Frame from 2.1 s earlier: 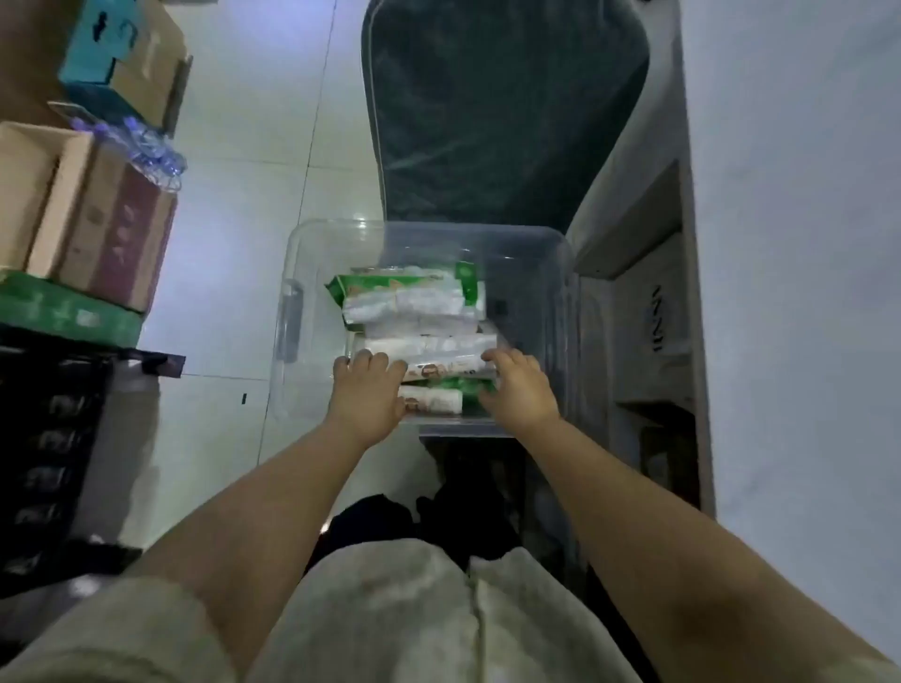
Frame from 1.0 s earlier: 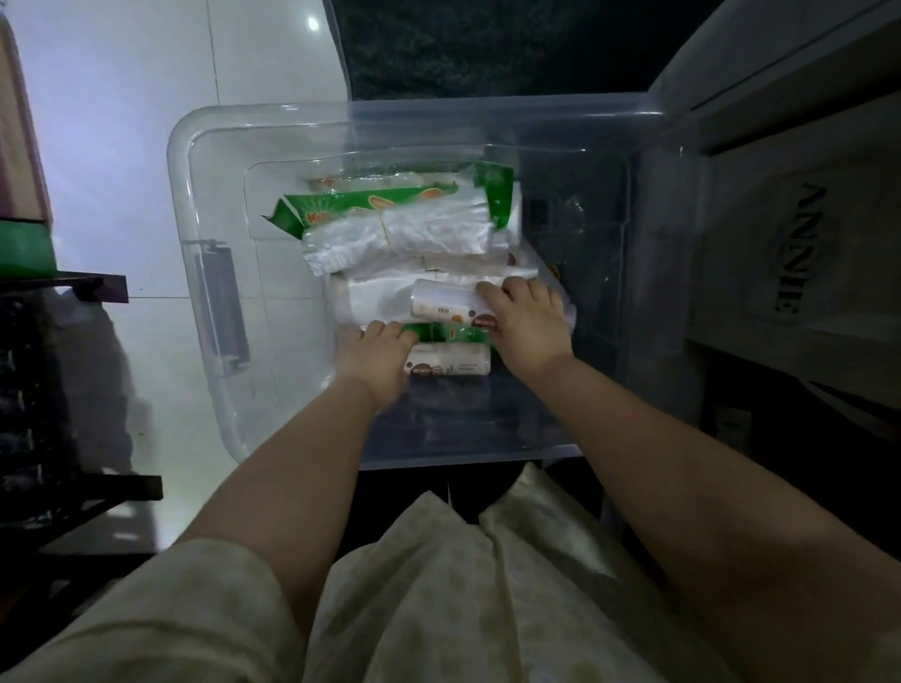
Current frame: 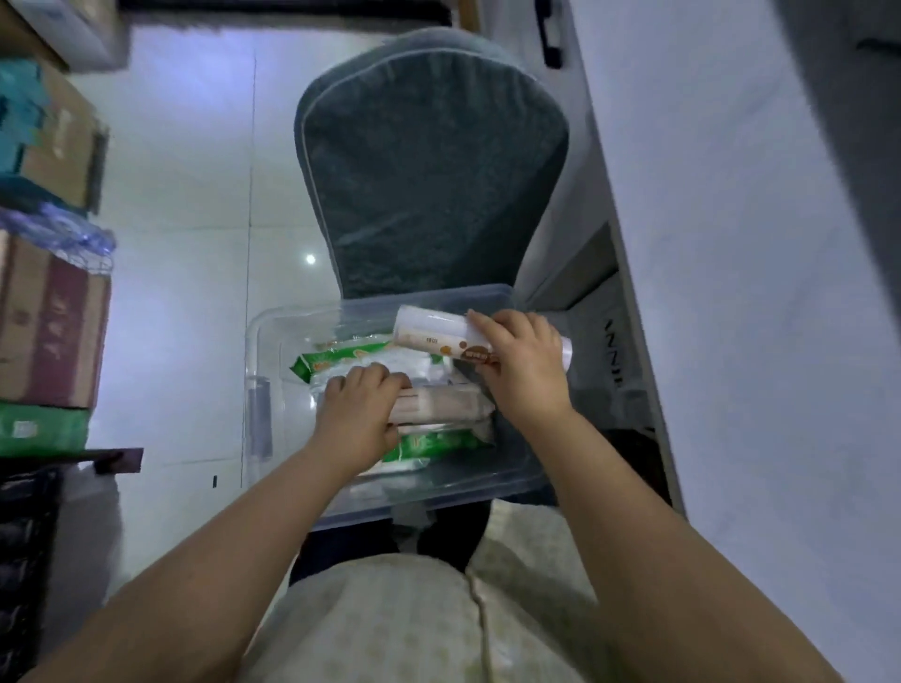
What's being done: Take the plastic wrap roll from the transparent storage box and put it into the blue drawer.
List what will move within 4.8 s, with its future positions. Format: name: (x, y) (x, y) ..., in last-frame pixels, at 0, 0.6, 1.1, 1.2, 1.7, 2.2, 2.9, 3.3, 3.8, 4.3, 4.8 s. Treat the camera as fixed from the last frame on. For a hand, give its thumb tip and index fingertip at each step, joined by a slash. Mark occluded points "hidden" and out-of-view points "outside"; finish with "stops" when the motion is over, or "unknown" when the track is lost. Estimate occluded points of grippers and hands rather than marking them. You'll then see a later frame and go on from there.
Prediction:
plastic wrap roll with printed label: (481, 339) outside hidden hidden hidden hidden hidden hidden hidden hidden hidden
plastic wrap roll with printed label: (420, 406) (547, 583) outside outside hidden outside hidden hidden hidden hidden hidden
left hand: (394, 432)/(404, 387) (491, 588)/(544, 562) outside outside unknown
right hand: (480, 363)/(478, 313) (698, 670)/(772, 637) unknown

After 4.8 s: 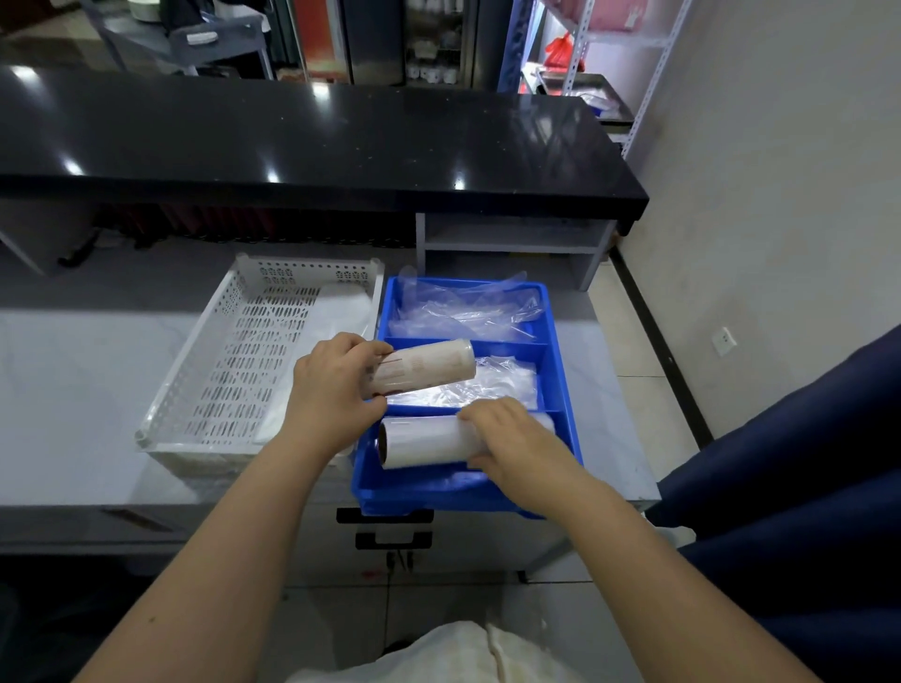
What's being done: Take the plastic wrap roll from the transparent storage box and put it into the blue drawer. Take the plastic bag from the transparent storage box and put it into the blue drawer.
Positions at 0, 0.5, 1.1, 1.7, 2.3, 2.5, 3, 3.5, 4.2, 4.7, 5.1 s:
plastic wrap roll with printed label: (407, 369) (480, 450) (448, 480) stops
plain white plastic wrap roll: (465, 438) (551, 369) (459, 432) (454, 446) stops
left hand: (379, 399)/(386, 350) (461, 470)/(470, 421) (349, 419)/(347, 387) outside outside outside outside outside outside outside outside
right hand: (468, 454)/(458, 415) (545, 392)/(543, 350) (456, 446)/(443, 414) (97, 556)/(59, 533) outside outside outside outside outside outside outside

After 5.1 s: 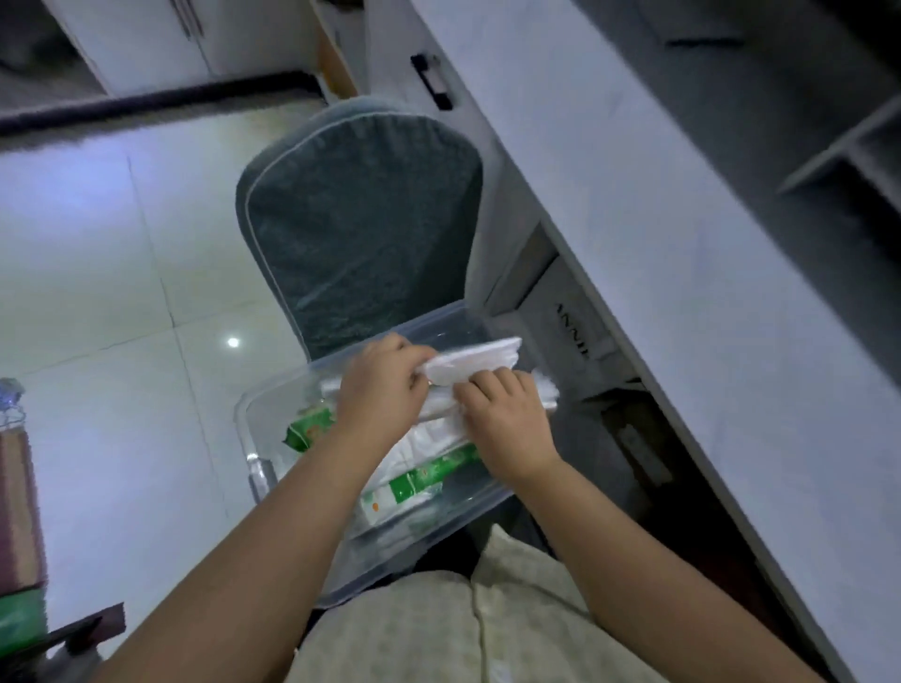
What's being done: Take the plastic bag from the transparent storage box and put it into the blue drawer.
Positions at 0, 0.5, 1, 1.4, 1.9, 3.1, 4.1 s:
bundle of translucent plastic bags: (427, 370) (684, 565) outside outside outside outside outside
left hand: (420, 375)/(435, 352) (658, 560)/(707, 540) outside outside outside outside outside
right hand: (481, 415)/(470, 403) (687, 589)/(686, 586) outside unknown

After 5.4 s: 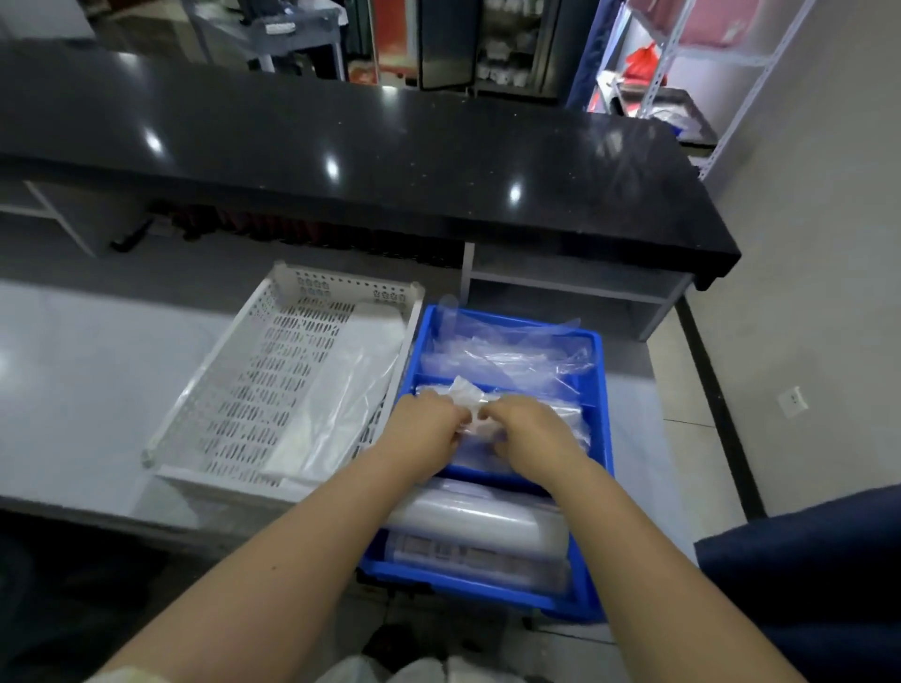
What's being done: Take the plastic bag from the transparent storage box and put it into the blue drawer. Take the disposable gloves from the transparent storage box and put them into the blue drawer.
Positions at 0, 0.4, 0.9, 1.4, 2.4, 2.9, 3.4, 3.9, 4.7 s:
bundle of translucent plastic bags: (472, 427) (490, 438) stops
left hand: (459, 428)/(466, 423) (339, 400)/(345, 370) outside outside outside outside outside outside outside
right hand: (489, 441)/(476, 418) (370, 401)/(360, 379) outside outside outside outside outside outside outside

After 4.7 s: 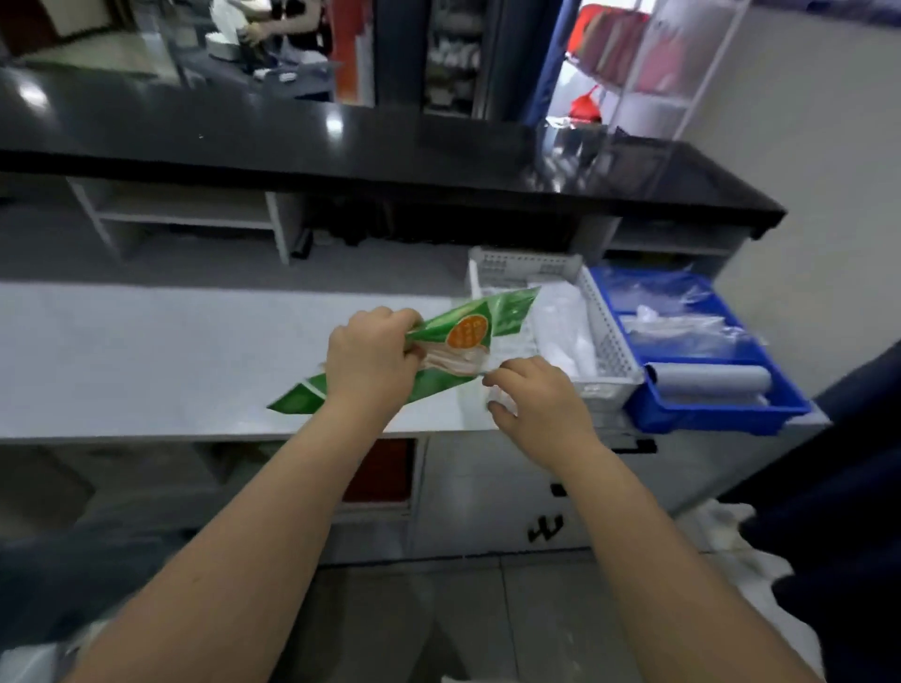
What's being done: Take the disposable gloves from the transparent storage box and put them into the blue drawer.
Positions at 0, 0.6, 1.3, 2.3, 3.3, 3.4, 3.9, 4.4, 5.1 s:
green pack of disposable gloves: (415, 355) (632, 275) (650, 230) (647, 233) (657, 273) (657, 273) (668, 259) (671, 263) (660, 274)
loose clear plastic gloves: (655, 292) (655, 292) (655, 292) (668, 296) (763, 267) (758, 269) (702, 265) (717, 261) (716, 267)
left hand: (412, 347)/(414, 323) (632, 268)/(644, 244) (652, 224)/(656, 211) (639, 232)/(641, 215) (656, 271)/(657, 257) (657, 272)/(657, 257) (630, 260)/(628, 247) (624, 262)/(627, 254) (639, 305)/(644, 313)
right hand: (495, 404)/(490, 383) (698, 332)/(693, 318) (682, 290)/(676, 278) (648, 306)/(631, 304) (725, 297)/(712, 291) (722, 299)/(710, 294) (666, 301)/(646, 288) (667, 302)/(665, 291) (681, 312)/(669, 318)

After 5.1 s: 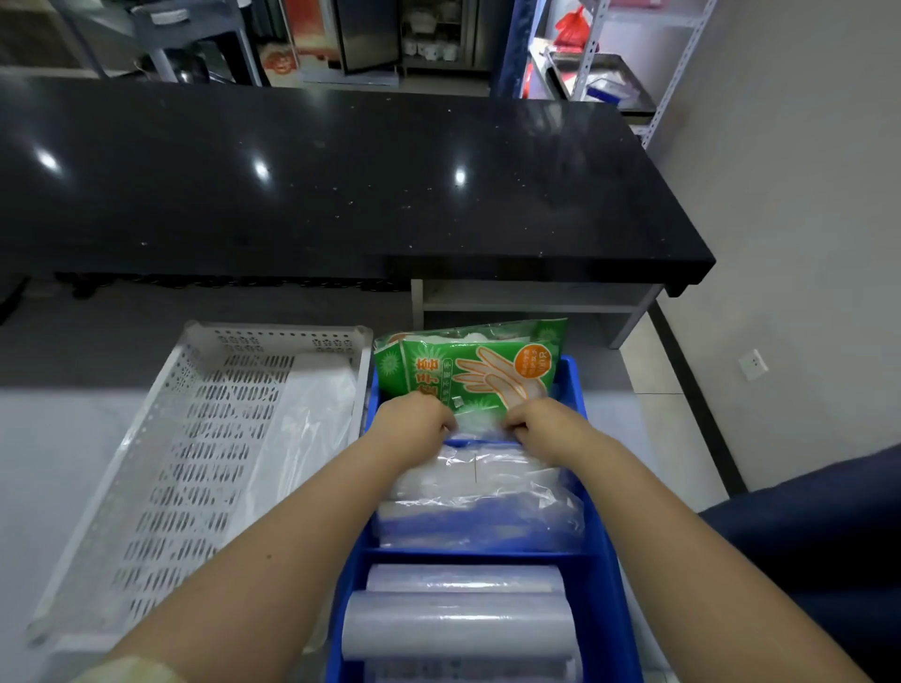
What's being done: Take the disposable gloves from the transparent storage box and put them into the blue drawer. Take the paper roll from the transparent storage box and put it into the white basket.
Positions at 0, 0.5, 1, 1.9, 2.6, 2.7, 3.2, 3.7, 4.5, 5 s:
loose clear plastic gloves: (481, 427) (525, 455) (525, 455) hidden hidden hidden hidden hidden hidden hidden
left hand: (437, 423)/(454, 427) (482, 448)/(477, 437) (334, 470)/(326, 429) outside outside outside outside outside outside outside
right hand: (516, 428)/(499, 434) (484, 458)/(488, 447) (371, 462)/(351, 422) outside outside outside outside outside outside outside

